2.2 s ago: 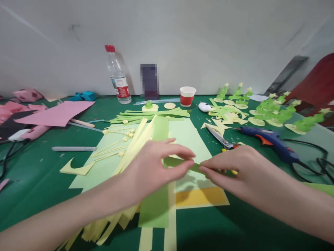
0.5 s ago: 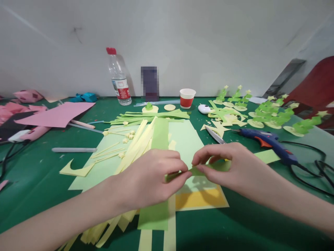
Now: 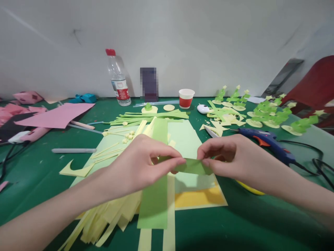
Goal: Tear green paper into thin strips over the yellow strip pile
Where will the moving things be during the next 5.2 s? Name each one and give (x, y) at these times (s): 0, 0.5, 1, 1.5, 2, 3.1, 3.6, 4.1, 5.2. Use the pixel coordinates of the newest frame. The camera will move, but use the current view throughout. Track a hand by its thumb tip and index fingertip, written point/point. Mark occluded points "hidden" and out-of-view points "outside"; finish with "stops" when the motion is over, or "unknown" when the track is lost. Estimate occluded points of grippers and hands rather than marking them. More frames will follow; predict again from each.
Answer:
creased green paper strip: (198, 167) (194, 148) (192, 192) (192, 153) (163, 132) (178, 139) (156, 116) (193, 152) (194, 168)
right hand: (205, 165)/(199, 171) (212, 147)/(215, 154) (202, 187)/(198, 194) (228, 148)/(234, 156) (235, 115)/(226, 118) (224, 146)/(238, 152) (216, 145)/(202, 140) (208, 134)/(199, 134) (208, 149)/(206, 139)

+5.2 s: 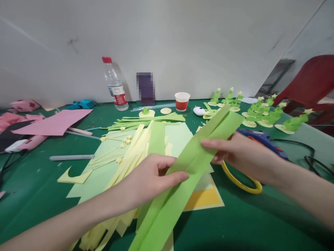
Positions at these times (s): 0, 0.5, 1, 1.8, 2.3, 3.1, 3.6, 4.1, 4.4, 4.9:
creased green paper strip: (188, 171) (198, 143) (202, 110) (254, 152) (246, 134) (207, 170) (233, 153) (258, 147) (242, 161) (228, 164)
right hand: (200, 152)/(199, 143) (262, 93)/(296, 96) (253, 88)/(253, 96) unknown

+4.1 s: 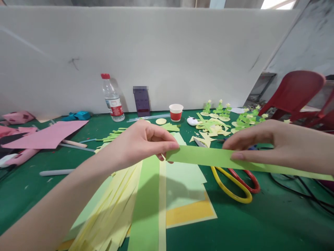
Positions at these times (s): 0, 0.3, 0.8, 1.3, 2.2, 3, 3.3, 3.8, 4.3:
creased green paper strip: (235, 160) (222, 174) (211, 177) (208, 162) (203, 164) (212, 154) (208, 174) (200, 180) (181, 170)
left hand: (180, 148)/(180, 157) (189, 158)/(190, 170) (203, 168)/(209, 173) (181, 148)/(184, 154) (190, 154)/(194, 169) (159, 141)/(155, 147) (176, 151)/(178, 145) (179, 167)/(173, 181) (151, 170)/(146, 180)
right hand: (225, 159)/(223, 161) (206, 162)/(209, 176) (207, 164)/(205, 178) (215, 157)/(216, 170) (201, 157)/(200, 165) (216, 149)/(230, 159) (211, 167)/(217, 178) (210, 170)/(221, 181) (235, 147)/(246, 157)

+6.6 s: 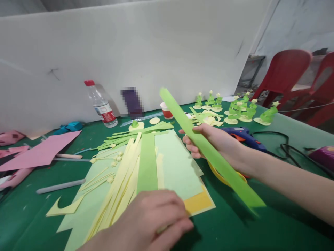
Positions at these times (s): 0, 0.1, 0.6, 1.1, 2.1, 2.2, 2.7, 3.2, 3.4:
creased green paper strip: (204, 144) (208, 163) (190, 175) (188, 164) (137, 126) (130, 107) (147, 129) (155, 138) (156, 138)
scissors with red and yellow handles: (217, 171) (217, 171) (217, 171) (217, 171) (240, 148) (239, 147) (223, 157) (213, 191) (210, 188)
left hand: (181, 213)/(191, 217) (179, 195)/(194, 193) (178, 183)/(175, 181) (194, 183)/(185, 190) (135, 116)/(144, 124) (123, 95)/(128, 96) (159, 137)/(159, 142) (166, 146)/(168, 152) (167, 146)/(168, 152)
right hand: (189, 131)/(183, 135) (185, 139)/(180, 143) (183, 152)/(178, 149) (190, 140)/(184, 132) (240, 152)/(239, 154) (236, 149)/(238, 155) (234, 175)/(212, 154) (229, 224)/(208, 231) (227, 212)/(207, 219)

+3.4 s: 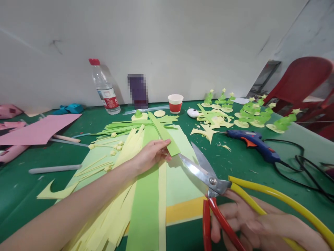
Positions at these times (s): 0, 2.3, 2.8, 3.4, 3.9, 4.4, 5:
creased green paper strip: (162, 131) (180, 149) (157, 115) (176, 134) (220, 97) (195, 96) (193, 124)
scissors with red and yellow handles: (222, 194) hidden hidden (230, 171) (222, 161) stops
left hand: (173, 141)/(174, 148) (196, 176)/(199, 177) (170, 125)/(164, 133) (189, 149)/(182, 160) (155, 108)/(166, 151) (185, 152)/(178, 127) (202, 155)/(200, 151)

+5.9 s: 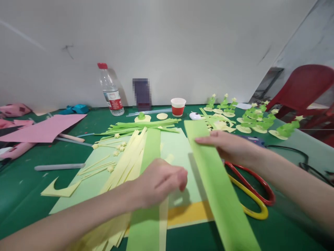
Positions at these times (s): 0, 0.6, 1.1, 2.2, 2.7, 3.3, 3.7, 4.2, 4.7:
creased green paper strip: (215, 178) (187, 200) (188, 198) (193, 195) (195, 195) (195, 197) (193, 193) (191, 188) (190, 188)
left hand: (189, 174)/(176, 197) (176, 160)/(167, 177) (175, 160)/(171, 180) (178, 162)/(169, 175) (176, 159)/(169, 173) (177, 163)/(169, 176) (179, 162)/(171, 182) (176, 161)/(167, 178) (178, 165)/(169, 178)
right hand: (191, 144)/(197, 152) (178, 156)/(186, 168) (181, 155)/(190, 168) (183, 152)/(192, 164) (185, 149)/(191, 161) (178, 164)/(186, 165) (181, 161)/(196, 167) (185, 153)/(193, 166) (184, 159)/(191, 169)

